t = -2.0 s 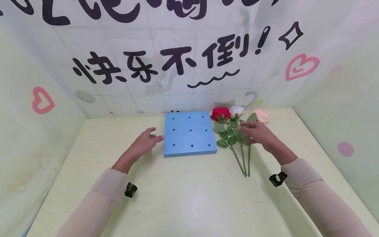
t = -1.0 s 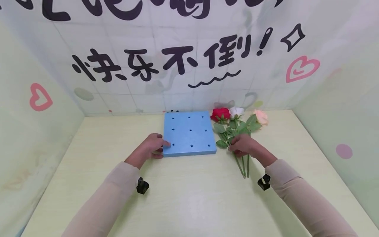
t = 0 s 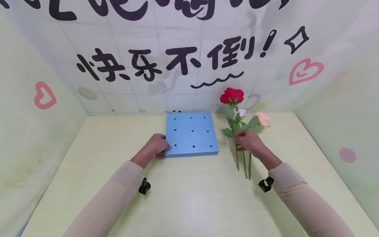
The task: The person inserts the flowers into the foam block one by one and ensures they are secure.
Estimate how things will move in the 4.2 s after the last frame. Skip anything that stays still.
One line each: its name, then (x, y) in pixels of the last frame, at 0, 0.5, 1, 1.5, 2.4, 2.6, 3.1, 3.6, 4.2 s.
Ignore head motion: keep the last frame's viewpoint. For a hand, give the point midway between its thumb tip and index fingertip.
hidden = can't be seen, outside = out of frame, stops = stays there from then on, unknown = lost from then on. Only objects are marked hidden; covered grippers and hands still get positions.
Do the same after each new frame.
red rose: (233, 118) (237, 108) (228, 92) (212, 86) (188, 78) (184, 80) (177, 81) (170, 84) (164, 87)
right hand: (228, 139) (227, 131) (218, 116) (202, 109) (179, 98) (176, 99) (170, 100) (164, 101) (163, 104)

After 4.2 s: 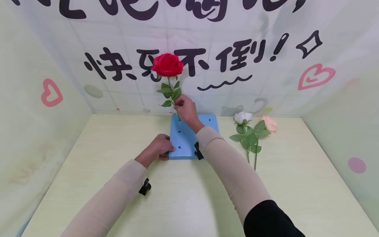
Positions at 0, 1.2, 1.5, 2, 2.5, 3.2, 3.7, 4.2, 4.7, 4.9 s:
right hand: (169, 105) (168, 107) (167, 107) (168, 106) (181, 104) (215, 108) (231, 114) (239, 125) (238, 131) (237, 133)

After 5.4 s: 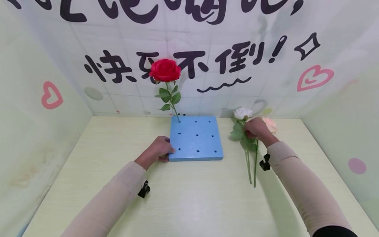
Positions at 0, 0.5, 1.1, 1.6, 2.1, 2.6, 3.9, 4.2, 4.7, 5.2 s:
white rose: (245, 131) (245, 121) (242, 109) (234, 97) (223, 86) (203, 82) (194, 89) stops
right hand: (238, 130) (236, 118) (234, 106) (227, 96) (217, 82) (198, 78) (188, 84) (188, 85) (186, 86) (186, 89)

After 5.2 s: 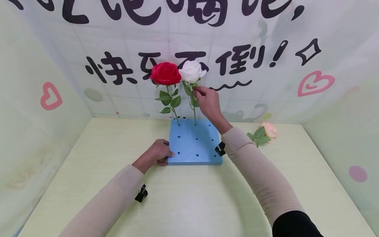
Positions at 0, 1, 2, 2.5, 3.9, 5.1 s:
peach rose: (259, 142) (259, 142) (259, 142) (259, 142) (262, 142) (264, 118)
right hand: (187, 90) (224, 96) (253, 122) (256, 138) (251, 150) (253, 124)

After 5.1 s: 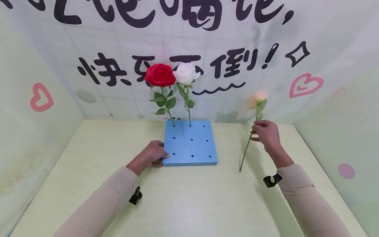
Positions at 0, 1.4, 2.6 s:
peach rose: (256, 120) (225, 88) (214, 89)
right hand: (246, 125) (216, 98) (205, 98)

